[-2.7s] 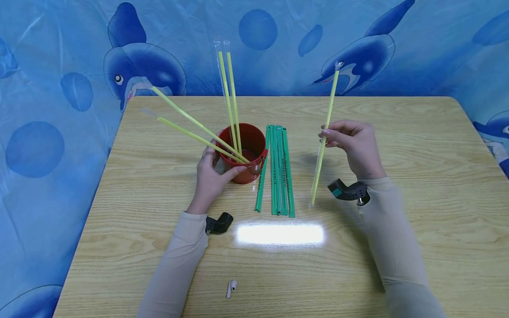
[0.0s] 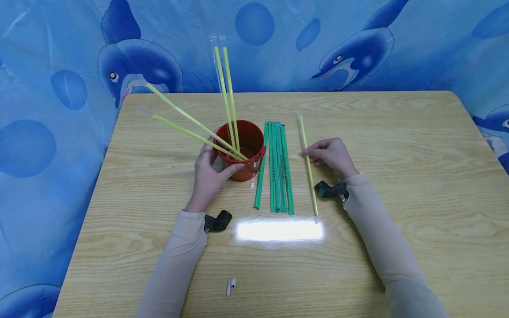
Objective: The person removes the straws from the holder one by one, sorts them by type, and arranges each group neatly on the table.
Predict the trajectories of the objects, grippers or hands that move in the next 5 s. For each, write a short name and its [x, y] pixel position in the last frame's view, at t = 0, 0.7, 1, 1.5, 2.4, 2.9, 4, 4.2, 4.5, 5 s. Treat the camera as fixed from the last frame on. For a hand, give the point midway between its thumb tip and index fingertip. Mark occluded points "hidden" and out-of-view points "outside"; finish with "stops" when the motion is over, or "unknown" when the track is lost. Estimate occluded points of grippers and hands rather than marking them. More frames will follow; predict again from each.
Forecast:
right hand: [309, 151] [309, 152] [309, 152] [309, 152] [312, 150] [306, 145] [259, 140] [248, 141] [234, 142] [218, 141]

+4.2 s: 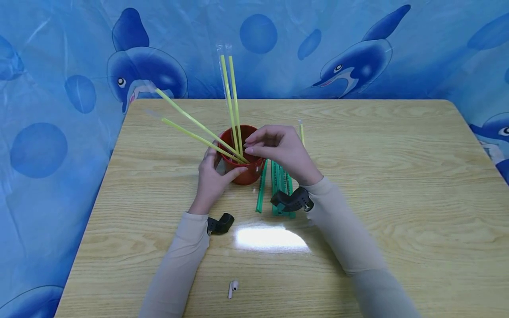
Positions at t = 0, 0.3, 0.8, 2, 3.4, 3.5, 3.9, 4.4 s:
yellow wrapped straw: [204, 140] [204, 140] [204, 140] [212, 128] [271, 95] [278, 93] [303, 92] [340, 89]
right hand: [252, 145] [238, 146] [222, 145] [230, 141] [270, 115] [276, 113] [297, 106] [328, 104]

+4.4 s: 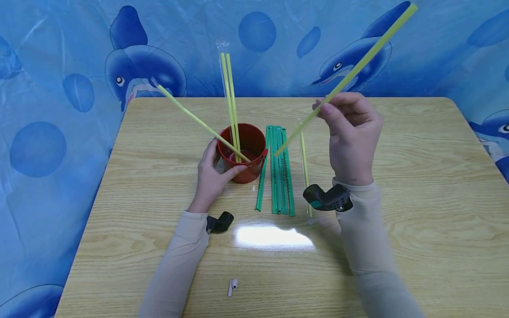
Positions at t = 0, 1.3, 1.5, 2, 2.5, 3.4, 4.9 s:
yellow wrapped straw: [340, 87] [331, 137] [329, 144] [322, 160] [319, 165] [317, 169] [311, 171]
right hand: [328, 102] [335, 135] [333, 139] [325, 150] [321, 153] [320, 158] [317, 160]

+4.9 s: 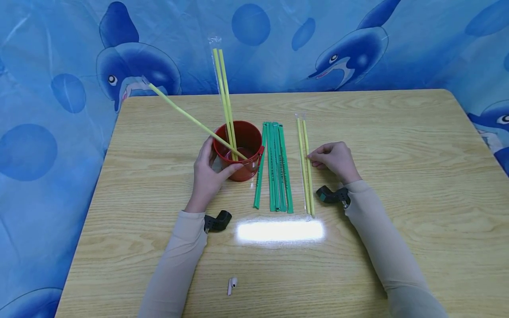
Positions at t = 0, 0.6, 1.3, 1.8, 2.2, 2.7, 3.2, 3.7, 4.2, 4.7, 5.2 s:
right hand: [315, 156] [314, 157] [316, 157] [317, 155] [316, 153] [314, 150] [306, 146] [291, 144] [277, 142] [265, 139] [241, 135]

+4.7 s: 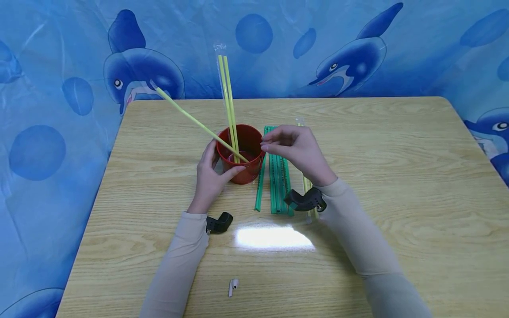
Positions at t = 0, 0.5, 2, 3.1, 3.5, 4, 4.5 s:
yellow wrapped straw: [201, 125] [201, 125] [198, 130] [198, 135] [204, 128] [226, 109] [288, 80]
right hand: [267, 143] [244, 139] [220, 143] [218, 149] [224, 147] [238, 139] [272, 116]

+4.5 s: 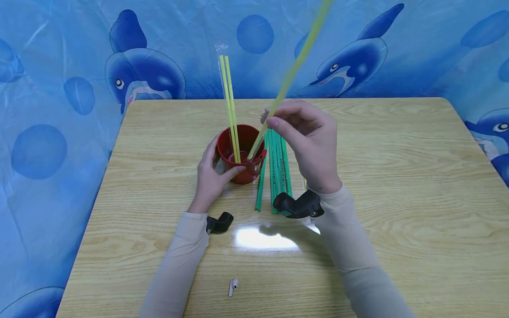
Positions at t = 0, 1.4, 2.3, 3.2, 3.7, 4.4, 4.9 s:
yellow wrapped straw: [289, 80] [355, 93] [352, 131] [333, 154] [327, 162] [321, 168] [319, 168]
right hand: [274, 116] [339, 125] [350, 145] [336, 155] [331, 159] [325, 162] [323, 163]

